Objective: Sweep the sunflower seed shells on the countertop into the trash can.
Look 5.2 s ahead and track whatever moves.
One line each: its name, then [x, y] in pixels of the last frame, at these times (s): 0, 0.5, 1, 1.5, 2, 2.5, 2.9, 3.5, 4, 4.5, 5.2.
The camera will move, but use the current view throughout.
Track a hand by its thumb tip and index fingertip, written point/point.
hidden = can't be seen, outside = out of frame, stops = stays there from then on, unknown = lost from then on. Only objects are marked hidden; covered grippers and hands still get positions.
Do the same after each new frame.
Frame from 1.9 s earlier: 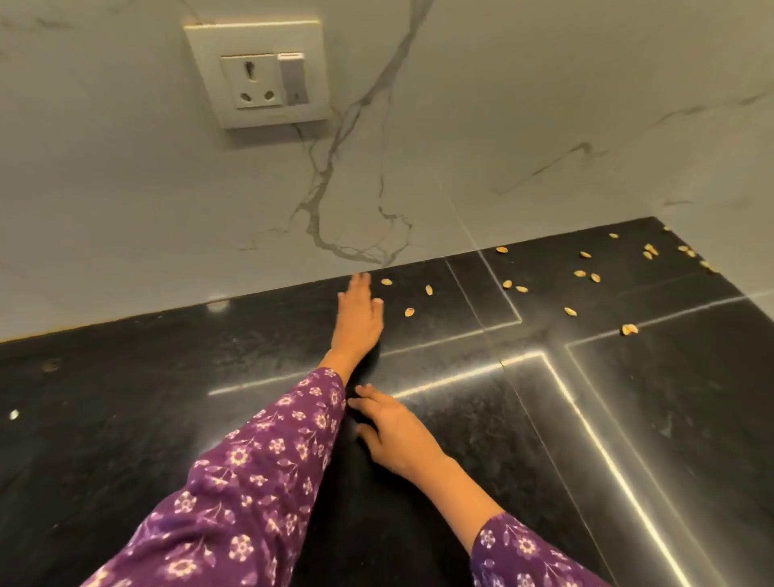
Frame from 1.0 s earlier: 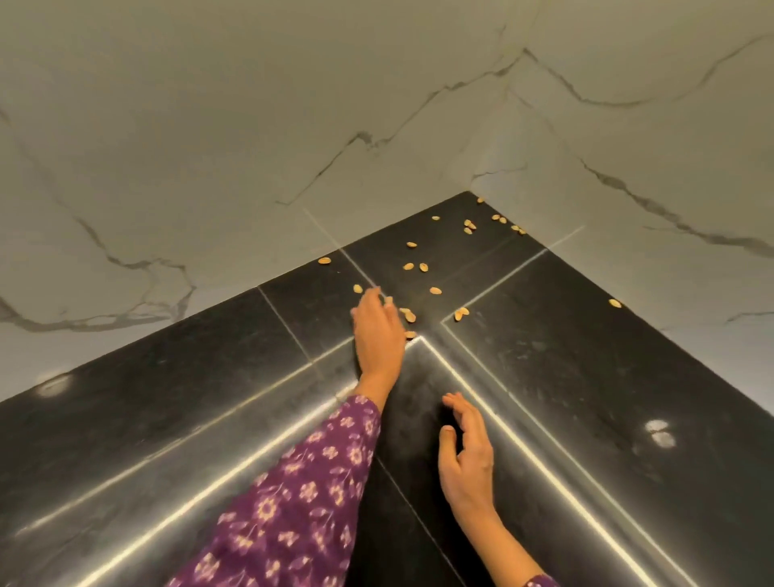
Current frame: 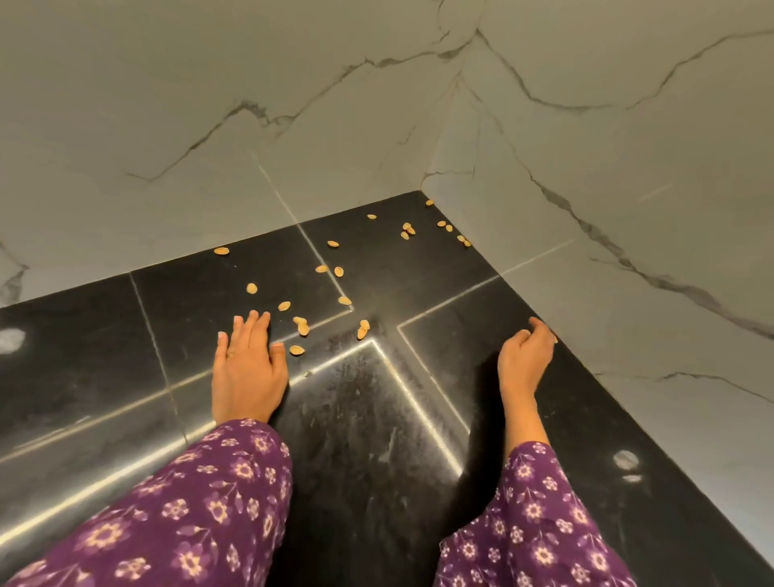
sunflower seed shells: [342, 284] [342, 284] [340, 287] [338, 291] [339, 292] [338, 287] [339, 291] [339, 287] [328, 288] [309, 308] [328, 288]
left hand: [272, 342]/[262, 314] [275, 340]/[262, 312] [274, 339]/[262, 309] [274, 338]/[262, 307] [275, 338]/[262, 306] [275, 338]/[261, 308] [276, 337]/[262, 308] [276, 337]/[261, 306] [271, 336]/[248, 302] stops
right hand: [527, 336]/[531, 323] [537, 327]/[537, 315] [443, 246]/[437, 235] [405, 236]/[393, 231] [417, 206]/[420, 196] [424, 222]/[415, 218] [432, 240]/[420, 234] [327, 224]/[318, 220] [271, 244]/[258, 243] [268, 272]/[262, 276] [305, 345]/[307, 343]

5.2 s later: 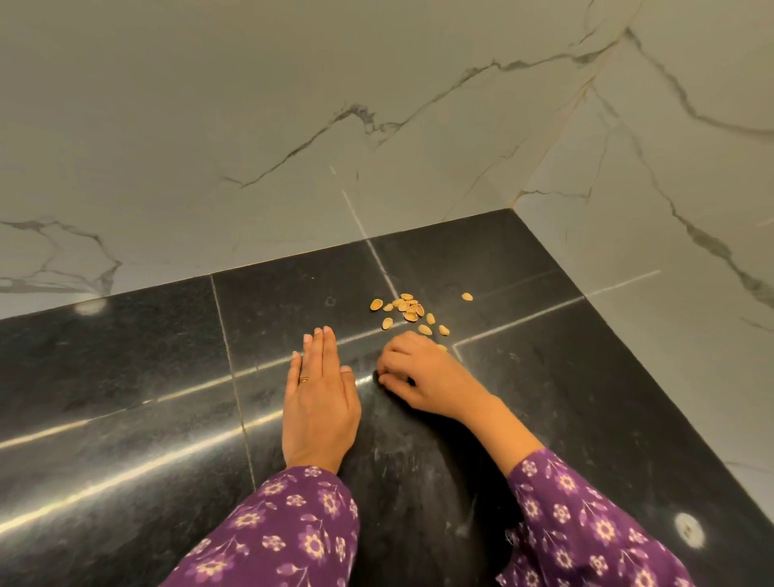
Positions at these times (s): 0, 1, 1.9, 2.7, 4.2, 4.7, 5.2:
sunflower seed shells: [411, 317] [433, 346] [398, 370] [420, 370] outside outside outside
left hand: [341, 366]/[321, 326] [343, 368]/[326, 329] [344, 368]/[328, 330] [340, 370]/[337, 335] outside outside outside
right hand: [382, 379]/[383, 376] [484, 277]/[476, 266] [378, 372]/[383, 344] [393, 417]/[403, 425] outside outside outside

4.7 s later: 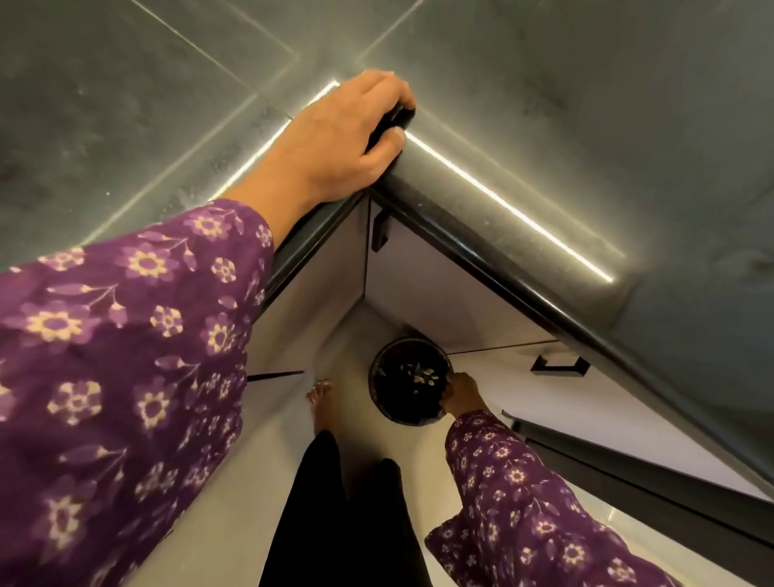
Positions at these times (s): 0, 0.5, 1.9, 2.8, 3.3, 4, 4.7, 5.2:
sunflower seed shells: outside outside outside outside outside outside [397, 26] [409, 67]
left hand: [396, 127]/[407, 103] [398, 128]/[406, 112] outside outside outside [345, 82]/[334, 58] outside [338, 50]/[332, 52]
right hand: [437, 390]/[441, 387] [424, 354]/[413, 351] outside [310, 6]/outside outside outside outside [406, 77]/[415, 57]

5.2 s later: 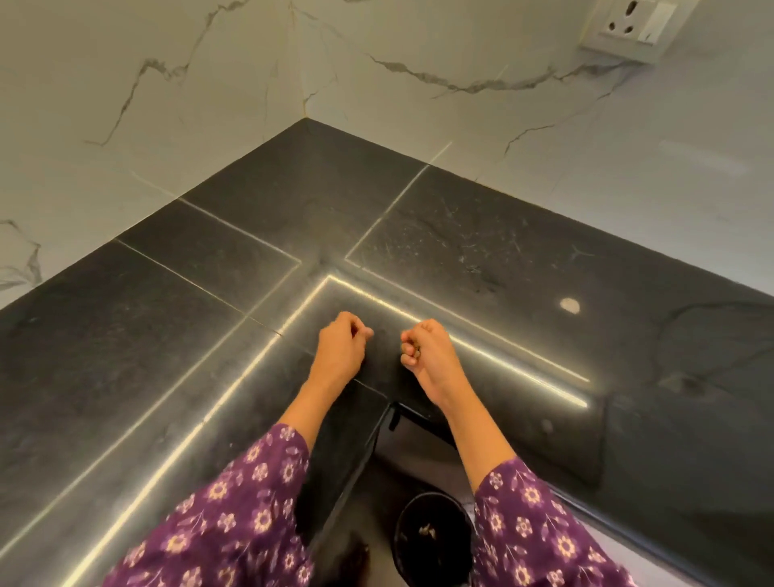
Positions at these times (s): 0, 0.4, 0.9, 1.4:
sunflower seed shells: [414, 351] [447, 507] [473, 573] [487, 577]
left hand: [366, 330]/[363, 332] [453, 497]/[460, 504] [435, 566]/[437, 543] [432, 566]/[436, 547]
right hand: [409, 343]/[413, 337] [446, 472]/[443, 483] [470, 555]/[466, 554] [486, 566]/[487, 565]

